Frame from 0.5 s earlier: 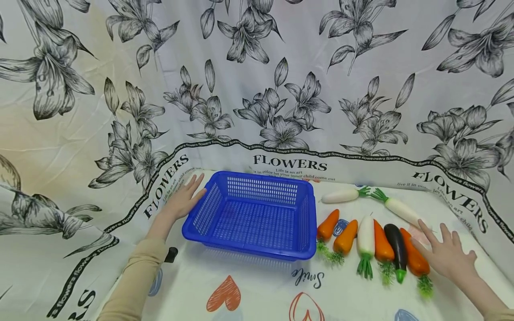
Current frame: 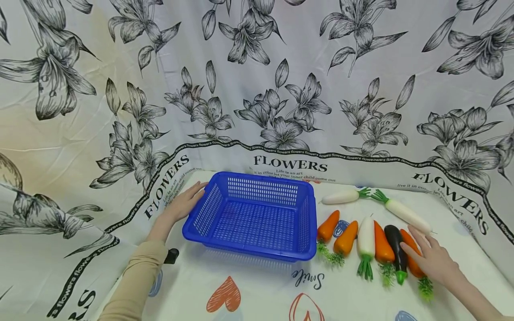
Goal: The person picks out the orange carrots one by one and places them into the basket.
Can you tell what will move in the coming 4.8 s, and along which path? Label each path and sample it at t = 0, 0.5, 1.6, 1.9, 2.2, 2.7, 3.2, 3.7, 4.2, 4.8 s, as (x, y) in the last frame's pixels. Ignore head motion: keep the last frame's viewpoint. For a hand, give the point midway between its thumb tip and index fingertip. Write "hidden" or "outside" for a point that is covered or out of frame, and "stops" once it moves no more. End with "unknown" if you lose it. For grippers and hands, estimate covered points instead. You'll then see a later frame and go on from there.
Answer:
orange carrot with green top: (413, 255) (413, 255) (413, 254) (413, 255) (415, 252) (413, 245) (405, 238) (388, 231) (368, 223) (342, 216)
right hand: (403, 235) (400, 236) (407, 247) (409, 249) (411, 245) (412, 238) (404, 231) (388, 226) (368, 219) (343, 212)

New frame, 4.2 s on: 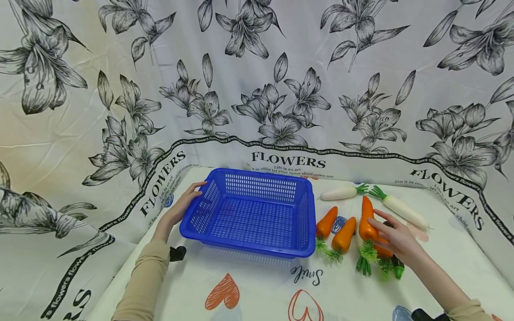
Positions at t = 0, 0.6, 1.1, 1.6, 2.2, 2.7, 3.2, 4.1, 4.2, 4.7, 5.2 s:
orange carrot with green top: (368, 220) (342, 213) (325, 207) (310, 202) (291, 202) (280, 206) (271, 211) (264, 220) (264, 220) (260, 223) (256, 219)
right hand: (367, 216) (342, 209) (326, 202) (311, 197) (290, 198) (278, 202) (269, 207) (260, 216) (259, 217) (258, 219) (253, 222)

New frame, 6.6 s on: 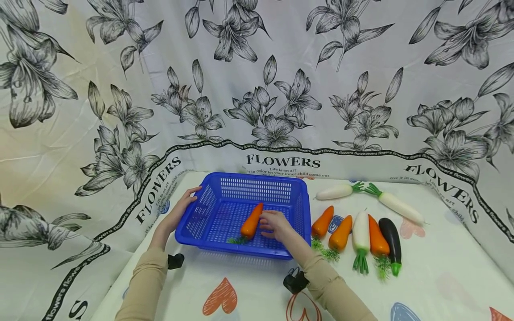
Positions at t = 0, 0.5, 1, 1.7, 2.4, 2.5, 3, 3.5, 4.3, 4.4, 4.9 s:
right hand: (256, 216) (258, 216) (261, 213) (278, 211) (292, 206) (295, 206) (311, 203) (325, 206) (325, 213) (325, 214) (321, 217)

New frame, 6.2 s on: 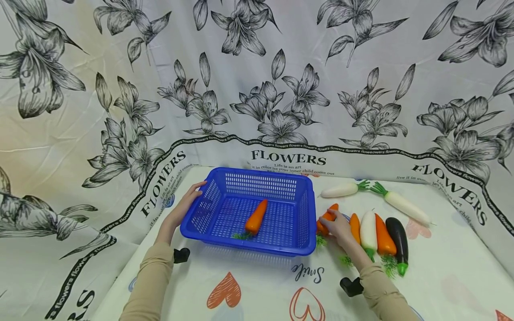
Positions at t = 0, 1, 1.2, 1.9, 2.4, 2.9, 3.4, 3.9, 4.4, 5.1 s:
orange carrot with green top: (328, 220) (328, 220) (328, 220) (328, 219) (329, 215) (331, 209) (330, 205) (327, 206) (314, 202) (296, 204)
right hand: (321, 216) (321, 216) (321, 216) (322, 215) (323, 210) (328, 205) (328, 198) (325, 199) (312, 196) (293, 200)

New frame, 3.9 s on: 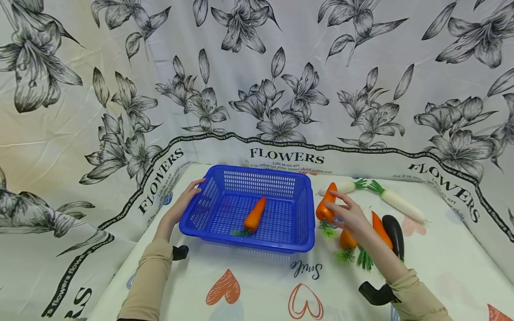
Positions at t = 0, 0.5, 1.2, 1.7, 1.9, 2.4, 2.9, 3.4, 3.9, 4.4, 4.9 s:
orange carrot with green top: (327, 203) (314, 200) (296, 201) (285, 206) (282, 206) (276, 206) (273, 207) (270, 209) (265, 216) (264, 218) (259, 218)
right hand: (324, 197) (311, 194) (292, 198) (280, 202) (278, 202) (271, 202) (265, 203) (261, 205) (258, 212) (257, 217) (256, 221)

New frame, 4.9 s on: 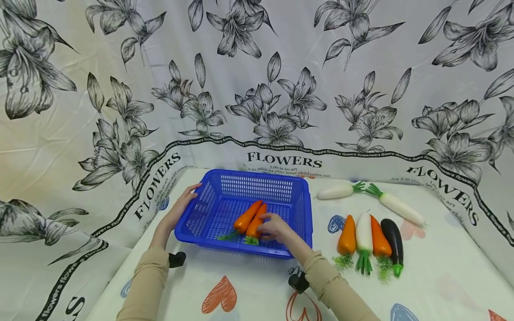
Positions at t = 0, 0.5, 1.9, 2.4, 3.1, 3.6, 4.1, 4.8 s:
orange carrot with green top: (247, 218) (245, 217) (236, 210) stops
right hand: (253, 225) (250, 228) (257, 213) (263, 214) (278, 213) (296, 208) (318, 211) (344, 214)

